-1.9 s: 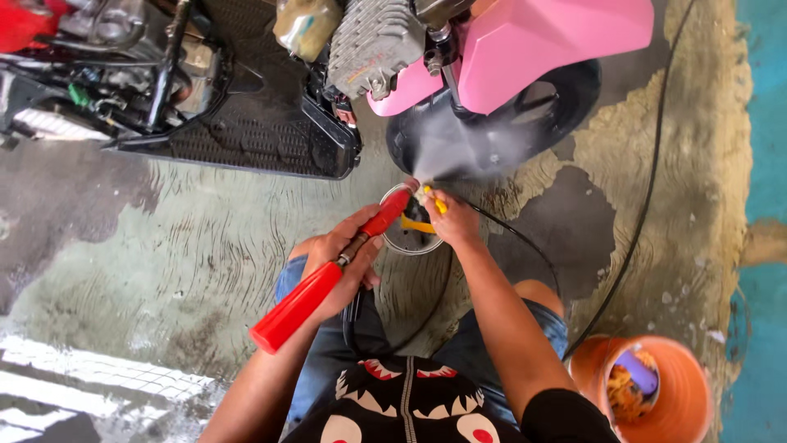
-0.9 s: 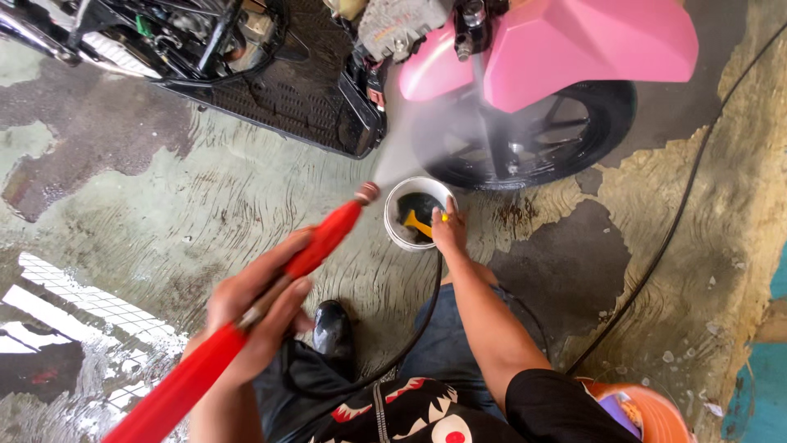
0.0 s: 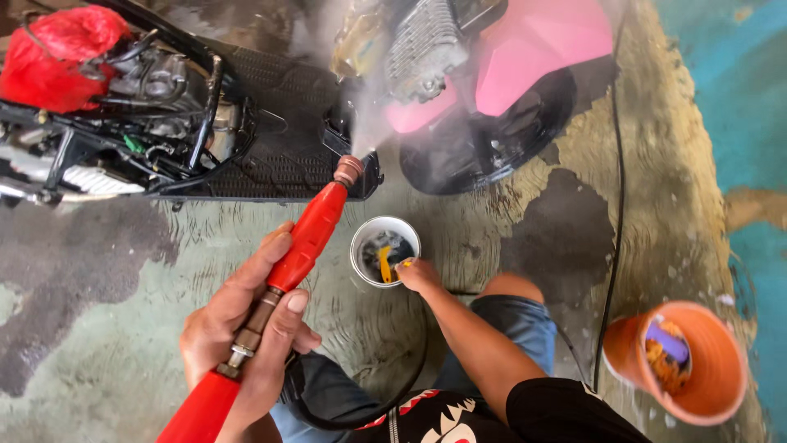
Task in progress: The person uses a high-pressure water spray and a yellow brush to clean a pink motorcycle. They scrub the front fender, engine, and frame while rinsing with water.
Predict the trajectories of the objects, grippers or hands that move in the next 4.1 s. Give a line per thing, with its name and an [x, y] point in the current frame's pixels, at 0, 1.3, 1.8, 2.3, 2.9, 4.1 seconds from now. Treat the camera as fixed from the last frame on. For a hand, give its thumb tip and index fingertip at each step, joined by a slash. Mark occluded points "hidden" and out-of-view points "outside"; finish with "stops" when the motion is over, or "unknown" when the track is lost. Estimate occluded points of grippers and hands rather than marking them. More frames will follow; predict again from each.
red pressure spray gun with hose: [264, 310] [279, 272] [256, 214] [256, 173] [248, 174] [231, 172]
yellow-handled brush: [406, 263] [491, 81] [455, 132] [460, 150] [445, 246] [471, 79]
left hand: [299, 293]/[278, 238] [327, 252]/[334, 208] [299, 212]/[323, 161] [299, 179]/[337, 138] [290, 183]/[322, 155] [275, 171]/[308, 142]
right hand: [396, 263]/[400, 265] [483, 86]/[501, 70] [442, 122]/[458, 116] [453, 140]/[465, 142] [438, 236]/[445, 228] [465, 99]/[473, 81]

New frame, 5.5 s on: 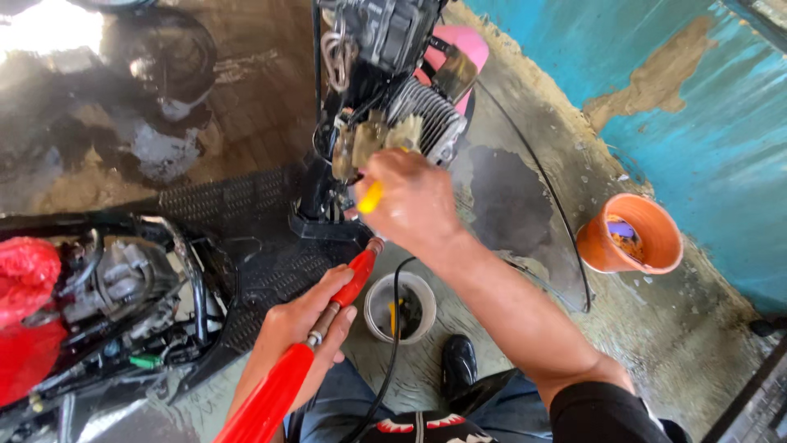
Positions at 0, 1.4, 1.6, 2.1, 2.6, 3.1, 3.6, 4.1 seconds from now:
red pressure spray gun with hose: [314, 340] [320, 339] [331, 341] [324, 343] [329, 347] stops
yellow-handled brush: [381, 178] [453, 264] [419, 309] [446, 278] [496, 159] [465, 183] [443, 201] [471, 172]
left hand: [352, 314]/[348, 263] [358, 319]/[350, 275] [365, 317]/[360, 267] [358, 317]/[351, 268] [364, 321]/[359, 271] [364, 323]/[360, 273] [366, 320]/[361, 274] [365, 325]/[362, 281]
right hand: [373, 168]/[384, 166] [452, 254]/[452, 263] [416, 297]/[419, 300] [450, 279]/[449, 272] [485, 163]/[493, 157] [452, 192]/[451, 189] [436, 199]/[435, 197] [457, 177]/[457, 170]

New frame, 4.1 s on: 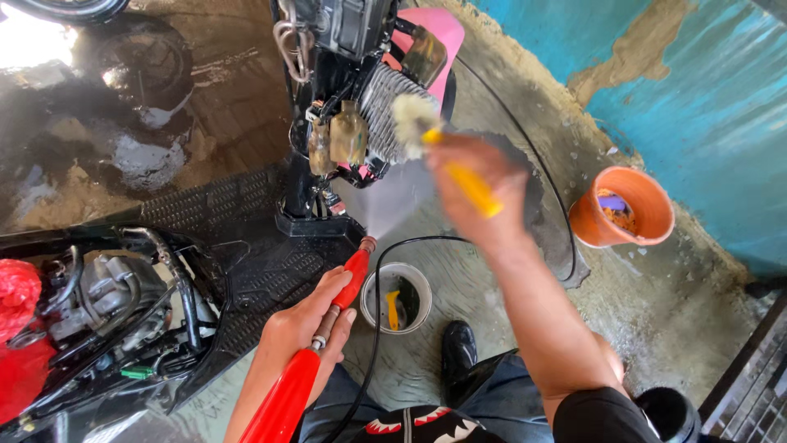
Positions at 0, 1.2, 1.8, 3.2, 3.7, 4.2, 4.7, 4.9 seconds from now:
yellow-handled brush: [445, 153] [451, 128] [427, 170] [379, 134] [399, 119] [384, 135] [377, 150] [404, 109]
left hand: [350, 315]/[344, 271] [357, 315]/[345, 271] [341, 310]/[331, 272] [343, 296]/[330, 258] [340, 302]/[330, 264] [344, 303]/[334, 267] [341, 302]/[331, 266] [342, 309]/[333, 271]
right hand: [432, 159]/[431, 152] [454, 125]/[450, 116] [433, 162]/[424, 159] [374, 140]/[377, 140] [394, 110]/[397, 112] [380, 129]/[376, 128] [373, 149]/[378, 151] [395, 115]/[395, 117]

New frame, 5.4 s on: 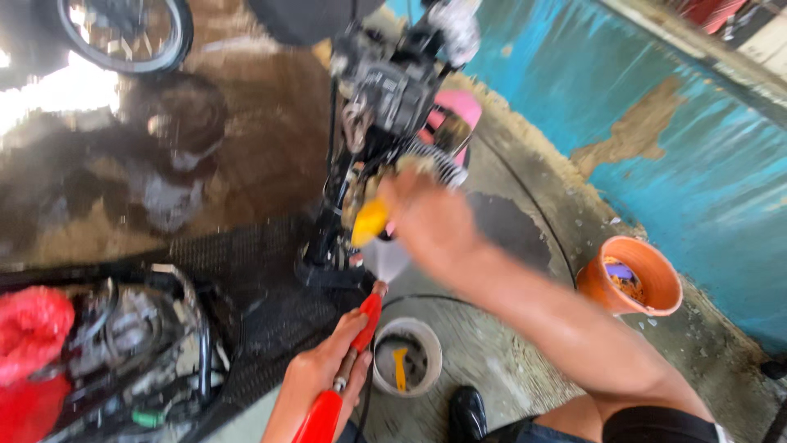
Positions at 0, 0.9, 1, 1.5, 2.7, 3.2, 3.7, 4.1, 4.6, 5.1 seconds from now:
red pressure spray gun with hose: [344, 373] [353, 365] [354, 367] [350, 373] [375, 379] [345, 396] [358, 401] [370, 394] [361, 369] [350, 357]
yellow-handled brush: [384, 203] [370, 221] [380, 185] [423, 147] [430, 343] [389, 247] [377, 250] [406, 245] [401, 217] [408, 210]
left hand: [363, 357]/[364, 312] [375, 346]/[372, 307] [378, 349]/[374, 309] [376, 349]/[372, 308] [393, 352]/[394, 316] [362, 363]/[348, 330] [370, 369]/[347, 345] [381, 358]/[357, 333] [378, 349]/[369, 320] [358, 335]/[348, 308]
right hand: [396, 210]/[395, 196] [390, 215]/[389, 202] [409, 216]/[405, 201] [409, 166]/[432, 173] [426, 342]/[428, 338] [393, 252]/[392, 247] [398, 249]/[389, 247] [428, 241]/[417, 238] [397, 214]/[394, 208] [388, 208]/[393, 203]

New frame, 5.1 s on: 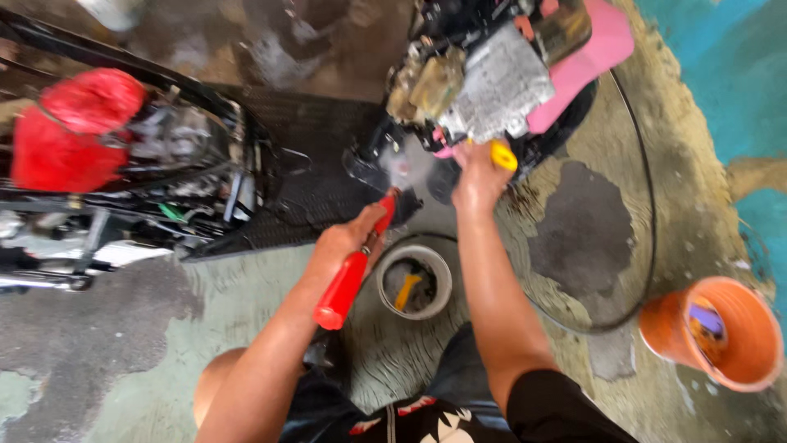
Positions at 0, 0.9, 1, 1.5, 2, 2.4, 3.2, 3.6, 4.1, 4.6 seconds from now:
red pressure spray gun with hose: [363, 252] [310, 296] [311, 307] [333, 277] [302, 236] [309, 215] [311, 206] [307, 210] [311, 220] [337, 266]
yellow-handled brush: [494, 150] [405, 277] [403, 272] [440, 252] [430, 240] [374, 191] [423, 59] [403, 91] [395, 145] [402, 154]
left hand: [380, 238]/[383, 208] [343, 279]/[341, 240] [345, 285]/[342, 248] [366, 265]/[363, 229] [334, 223]/[336, 191] [334, 207]/[342, 185] [337, 202]/[346, 180] [335, 205]/[346, 183] [340, 214]/[351, 191] [363, 250]/[366, 227]
right hand: [474, 138]/[482, 136] [401, 285]/[403, 277] [396, 273]/[405, 268] [450, 252]/[444, 249] [430, 257]/[439, 245] [369, 214]/[375, 200] [400, 62]/[410, 46] [370, 97]/[369, 86] [369, 154]/[369, 143] [376, 170]/[375, 167]

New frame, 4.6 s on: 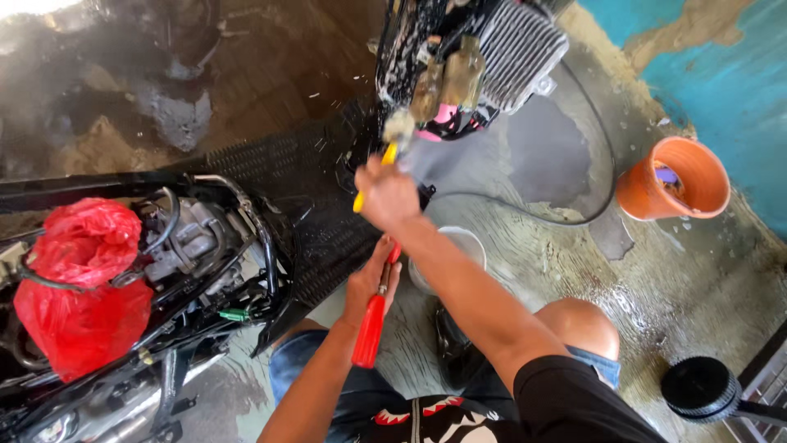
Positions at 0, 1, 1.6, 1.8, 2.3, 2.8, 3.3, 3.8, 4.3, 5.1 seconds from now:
red pressure spray gun with hose: [380, 293] [376, 276] [378, 268] [378, 267] [374, 260] [373, 259] [375, 258] [376, 266] [374, 264] [371, 261]
yellow-handled brush: [386, 158] [387, 167] [418, 163] [408, 153] [412, 156] [410, 154] [440, 209] [441, 259] [435, 171] [410, 157]
left hand: [393, 265]/[387, 242] [387, 252]/[376, 225] [388, 246]/[376, 224] [388, 245]/[375, 221] [383, 238]/[372, 215] [383, 236]/[370, 211] [384, 237]/[371, 216] [388, 242]/[375, 220] [385, 241]/[371, 220] [382, 238]/[367, 214]
right hand: [368, 185]/[368, 183] [373, 205]/[375, 203] [415, 186]/[415, 184] [399, 166]/[398, 164] [402, 168]/[402, 167] [401, 163]/[402, 161] [441, 224]/[444, 219] [440, 259]/[446, 262] [437, 183]/[440, 178] [406, 164]/[407, 159]

